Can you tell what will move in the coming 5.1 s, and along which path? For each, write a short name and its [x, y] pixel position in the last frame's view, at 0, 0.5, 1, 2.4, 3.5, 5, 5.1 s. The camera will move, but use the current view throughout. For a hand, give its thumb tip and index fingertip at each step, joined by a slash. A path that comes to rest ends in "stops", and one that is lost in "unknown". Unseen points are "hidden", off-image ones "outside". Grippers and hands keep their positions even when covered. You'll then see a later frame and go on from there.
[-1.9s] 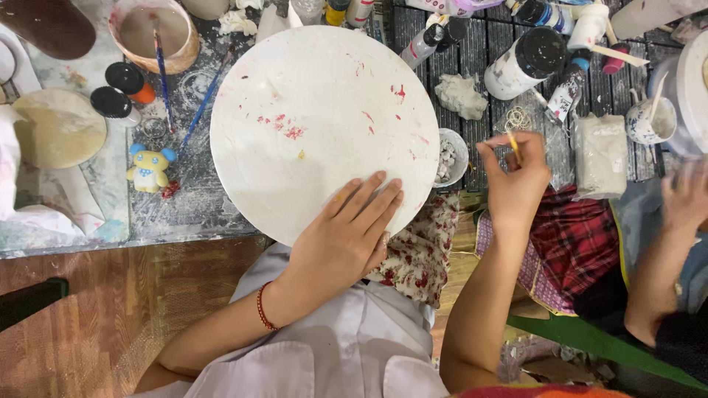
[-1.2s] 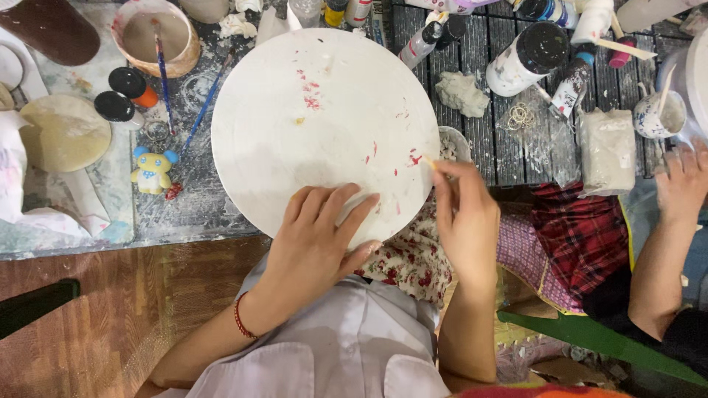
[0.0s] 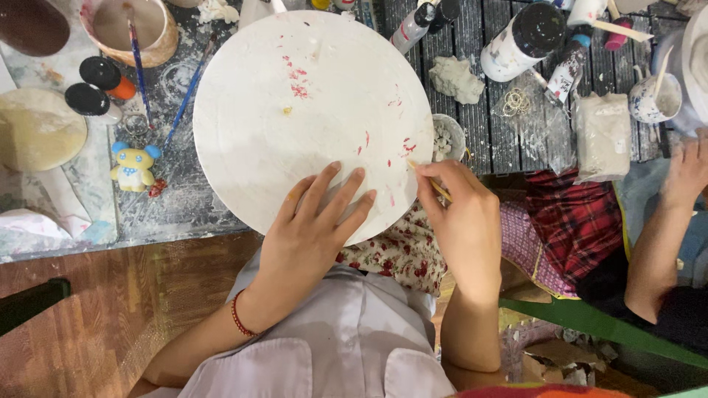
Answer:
round white turntable: [313, 128] [313, 130] [310, 128] [312, 131] [313, 131] [326, 137] [323, 134]
small yellow scraper: [430, 181] [437, 169] [435, 168] [423, 167] [490, 162] [513, 184] [516, 173]
left hand: [338, 224]/[366, 191] [335, 227]/[366, 193] [331, 225]/[364, 191] [332, 225]/[363, 193] [353, 220]/[378, 183] [350, 232]/[366, 196] [367, 251]/[365, 200]
right hand: [421, 178]/[429, 167] [424, 163]/[431, 156] [422, 163]/[431, 154] [414, 164]/[421, 155] [496, 170]/[493, 155] [500, 170]/[513, 183] [506, 178]/[510, 184]

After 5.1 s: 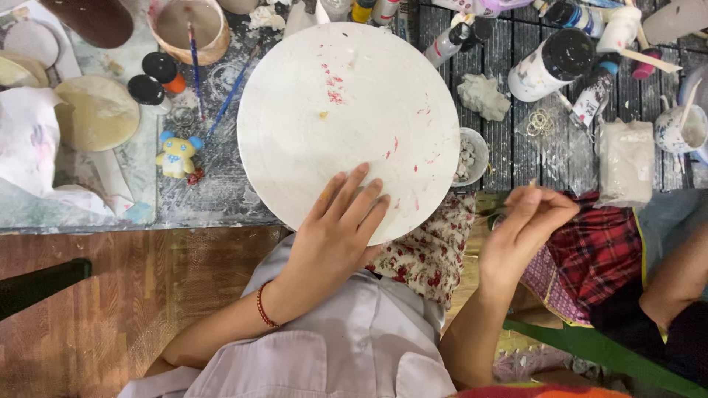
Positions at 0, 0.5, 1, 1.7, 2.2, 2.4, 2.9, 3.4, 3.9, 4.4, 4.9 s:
small yellow scraper: [532, 187] [392, 171] [390, 159] [394, 159] [399, 162] [399, 158] [401, 145] [401, 142] [413, 143] [458, 149] hidden
left hand: [380, 250]/[383, 200] [375, 250]/[375, 204] [372, 248]/[378, 197] [373, 249]/[377, 201] [371, 254]/[375, 204] [372, 246]/[375, 201] [366, 223]/[371, 207] [366, 221]/[371, 207] [363, 227]/[369, 207] [344, 232]/[360, 207] [388, 244]/[362, 181]
right hand: [522, 191]/[526, 198] [396, 178]/[399, 170] [395, 166]/[400, 164] [400, 164]/[404, 163] [404, 165]/[410, 163] [405, 162]/[410, 159] [406, 149]/[412, 149] [404, 144]/[412, 146] [392, 153]/[409, 137] [441, 141]/[457, 141] [432, 201]/[418, 169]

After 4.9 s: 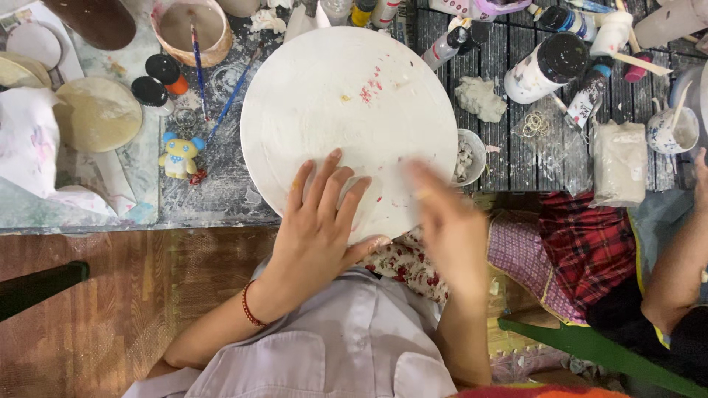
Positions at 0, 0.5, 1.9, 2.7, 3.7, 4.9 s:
small yellow scraper: hidden hidden [462, 232] [392, 233] [388, 207] [381, 202]
left hand: [386, 239]/[360, 178] [382, 232]/[355, 179] [361, 242]/[369, 204] [374, 239]/[359, 180] [373, 236]/[360, 180] [372, 237]/[351, 176]
right hand: [429, 197]/[415, 165] [409, 207]/[383, 170] [452, 222]/[449, 192] [400, 248]/[403, 238] [401, 216]/[400, 208] [391, 208]/[395, 203]

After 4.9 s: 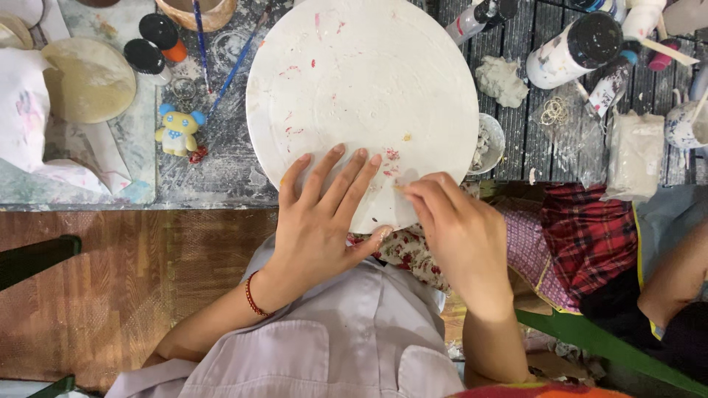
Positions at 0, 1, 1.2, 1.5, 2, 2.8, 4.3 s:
left hand: [388, 225]/[371, 158] [388, 224]/[372, 157] [387, 226]/[370, 156] [387, 223]/[372, 155] [387, 224]/[370, 153] [387, 224]/[369, 155] [368, 226]/[361, 149]
right hand: [411, 195]/[415, 190] [409, 186]/[413, 180] [407, 189]/[409, 182] [409, 182]/[406, 171] [407, 185]/[400, 168] [404, 168]/[404, 162] [396, 153]/[399, 147]

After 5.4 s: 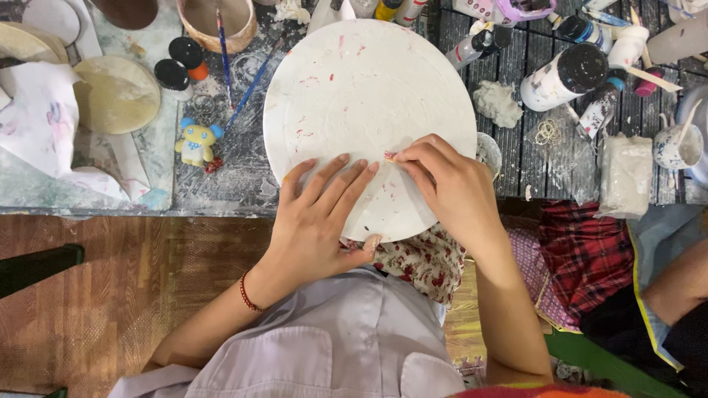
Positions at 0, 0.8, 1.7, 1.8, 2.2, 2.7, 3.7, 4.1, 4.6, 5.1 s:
small yellow scraper: [391, 157] [427, 154] [415, 153] [412, 160] [474, 217] [520, 251] [525, 264] [535, 263] [436, 219] [398, 181]
left hand: [381, 239]/[371, 162] [377, 240]/[371, 161] [378, 237]/[370, 160] [378, 235]/[372, 161] [393, 217]/[382, 147] [428, 233]/[418, 168] [471, 305]/[481, 284] [448, 233]/[459, 182] [393, 214]/[369, 150] [385, 208]/[361, 132]
right hand: [404, 165]/[404, 158] [408, 171]/[416, 148] [390, 160]/[399, 148] [394, 164]/[400, 154] [462, 212]/[466, 192] [511, 245]/[514, 232] [518, 259]/[514, 254] [526, 263]/[517, 260] [449, 233]/[451, 221] [413, 190]/[412, 187]

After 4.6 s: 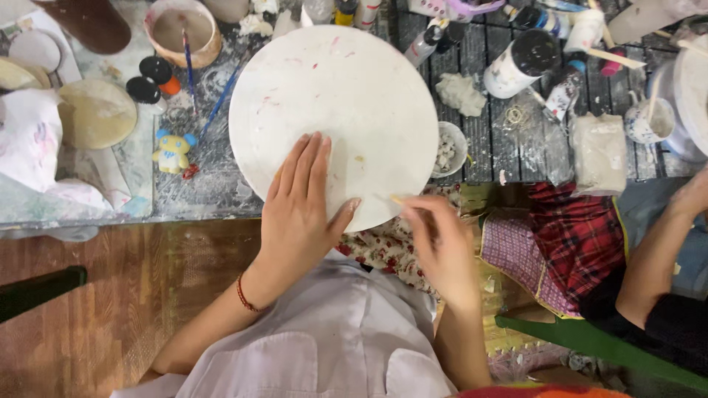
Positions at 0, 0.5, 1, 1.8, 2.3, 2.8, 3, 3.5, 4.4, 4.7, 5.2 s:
small yellow scraper: [399, 201] [358, 169] [351, 147] [437, 167] [480, 213] [434, 193] [408, 190] [384, 186] [380, 180] [380, 187] [404, 178]
left hand: [356, 199]/[322, 138] [348, 195]/[314, 124] [347, 195]/[316, 124] [385, 232]/[393, 176] [422, 257]/[428, 204] [372, 203]/[343, 133] [369, 204]/[341, 131] [368, 203]/[341, 132] [367, 204]/[342, 134] [366, 206]/[342, 135] [367, 205]/[376, 163]
right hand: [412, 214]/[413, 202] [373, 175]/[372, 173] [363, 151]/[364, 147] [440, 176]/[445, 170] [469, 208]/[470, 202] [439, 200]/[444, 197] [413, 199]/[419, 191] [393, 194]/[396, 185] [390, 186]/[394, 181] [387, 189]/[392, 184] [410, 182]/[412, 171]

